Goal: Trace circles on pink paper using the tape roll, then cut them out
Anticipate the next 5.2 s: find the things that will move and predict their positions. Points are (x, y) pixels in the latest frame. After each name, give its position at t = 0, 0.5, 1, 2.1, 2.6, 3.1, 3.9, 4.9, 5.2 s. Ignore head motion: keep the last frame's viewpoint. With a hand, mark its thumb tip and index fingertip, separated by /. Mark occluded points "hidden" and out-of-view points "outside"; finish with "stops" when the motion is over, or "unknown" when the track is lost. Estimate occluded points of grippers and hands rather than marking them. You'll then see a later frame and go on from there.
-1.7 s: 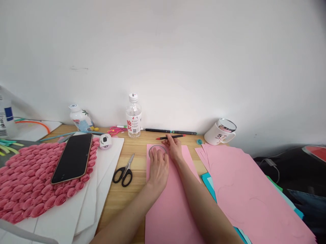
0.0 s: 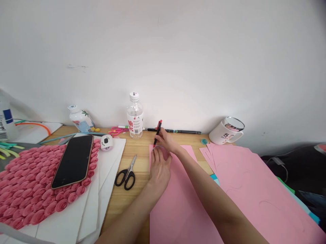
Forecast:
red and black pen: (158, 133) (170, 133) (185, 143) (183, 171) (178, 185) (158, 183) (183, 181) (159, 184) (152, 185)
left hand: (163, 163)/(169, 155) (162, 161)/(169, 155) (165, 158)/(168, 157) (168, 158)/(169, 155) (168, 155)/(168, 149) (167, 161)/(168, 152) stops
right hand: (155, 137)/(155, 130) (166, 135)/(168, 131) (182, 142)/(187, 140) (179, 170)/(180, 166) (176, 183)/(168, 180) (160, 181)/(152, 180) (188, 179)/(177, 183) (147, 172)/(136, 167) (158, 183)/(150, 178)

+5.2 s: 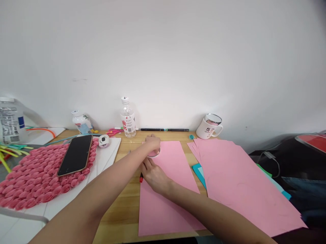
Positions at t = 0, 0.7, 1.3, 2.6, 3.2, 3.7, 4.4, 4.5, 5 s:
thin white tape roll: (152, 149) (152, 149) (152, 149) (145, 146) (147, 148) (148, 148) (174, 166) (173, 166) (151, 149)
red and black pen: (142, 174) (171, 165) (180, 146) (174, 147) (172, 147) (173, 146) (174, 145) (176, 145) (180, 145)
left hand: (156, 155)/(156, 145) (157, 154)/(157, 146) (155, 152)/(157, 155) (145, 154)/(148, 155) (148, 156)/(152, 158) (148, 157)/(153, 157) (174, 175)/(169, 175) (176, 179)/(168, 179) (155, 155)/(157, 156)
right hand: (147, 172)/(140, 168) (172, 165)/(165, 169) (178, 143)/(179, 146) (174, 145)/(178, 145) (172, 145)/(176, 144) (172, 144)/(176, 144) (173, 144)/(177, 144) (175, 144)/(177, 145) (178, 143)/(178, 143)

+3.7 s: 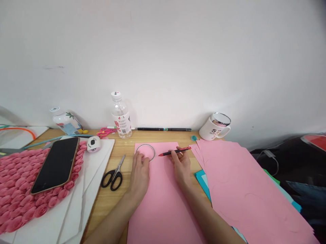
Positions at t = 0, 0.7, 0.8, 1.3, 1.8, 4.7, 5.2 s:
thin white tape roll: (146, 152) (177, 180) (176, 180) (148, 155) (147, 155) hidden hidden
red and black pen: (174, 151) (175, 150) (177, 150) (183, 151) (164, 158) hidden hidden
left hand: (146, 164)/(151, 163) (177, 194)/(171, 193) (180, 197)/(170, 197) (153, 163)/(155, 163) (151, 162)/(152, 156) unknown
right hand: (173, 150)/(177, 148) (175, 150)/(178, 148) (177, 149)/(179, 149) (180, 149)/(181, 148) (161, 162)/(159, 152) unknown

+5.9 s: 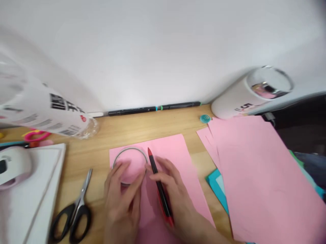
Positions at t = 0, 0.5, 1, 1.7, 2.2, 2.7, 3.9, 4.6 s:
thin white tape roll: (130, 166) (130, 174) (130, 178) (129, 186) (128, 188) (129, 182) (127, 190) (127, 190)
red and black pen: (159, 185) (162, 187) (185, 193) (178, 202) (169, 225) outside outside (132, 239)
left hand: (137, 184)/(145, 175) (132, 189)/(141, 169) (130, 192)/(143, 169) (133, 201)/(140, 182) (130, 201)/(139, 183) (126, 203)/(140, 173) (118, 213)/(138, 179) (117, 215)/(140, 174)
right hand: (161, 197)/(150, 177) (167, 200)/(152, 183) (180, 205)/(169, 181) (172, 207)/(166, 198) (162, 234)/(157, 218) outside outside (139, 235)/outside

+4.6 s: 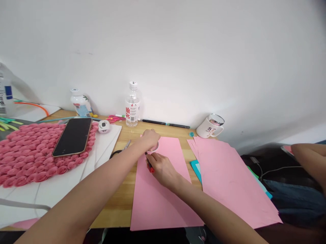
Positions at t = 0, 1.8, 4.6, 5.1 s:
red and black pen: (149, 163) (187, 135) (132, 135) (134, 130)
right hand: (153, 162)/(149, 168) (190, 139)/(214, 120) (133, 138)/(127, 132) (135, 134)/(129, 126)

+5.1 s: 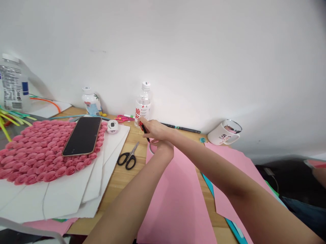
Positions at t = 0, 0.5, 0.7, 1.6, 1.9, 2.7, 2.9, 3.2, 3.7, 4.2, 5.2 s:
thin white tape roll: hidden (159, 146) (159, 145) (161, 147) (161, 147) (161, 147) (161, 147) (161, 148) (163, 146) (167, 144) (167, 144)
red and black pen: (145, 131) (171, 123) (212, 144) (153, 165) (161, 165) (169, 168) (198, 158) (187, 149) (192, 143) (198, 143) (198, 143)
right hand: (145, 136)/(140, 128) (169, 126)/(177, 117) (202, 144)/(219, 144) (155, 167)/(149, 170) (166, 173)/(158, 175) (172, 171)/(166, 171) (196, 158)/(205, 152) (192, 145)/(195, 143) (198, 141)/(206, 133) (205, 140)/(215, 133) (203, 141)/(213, 133)

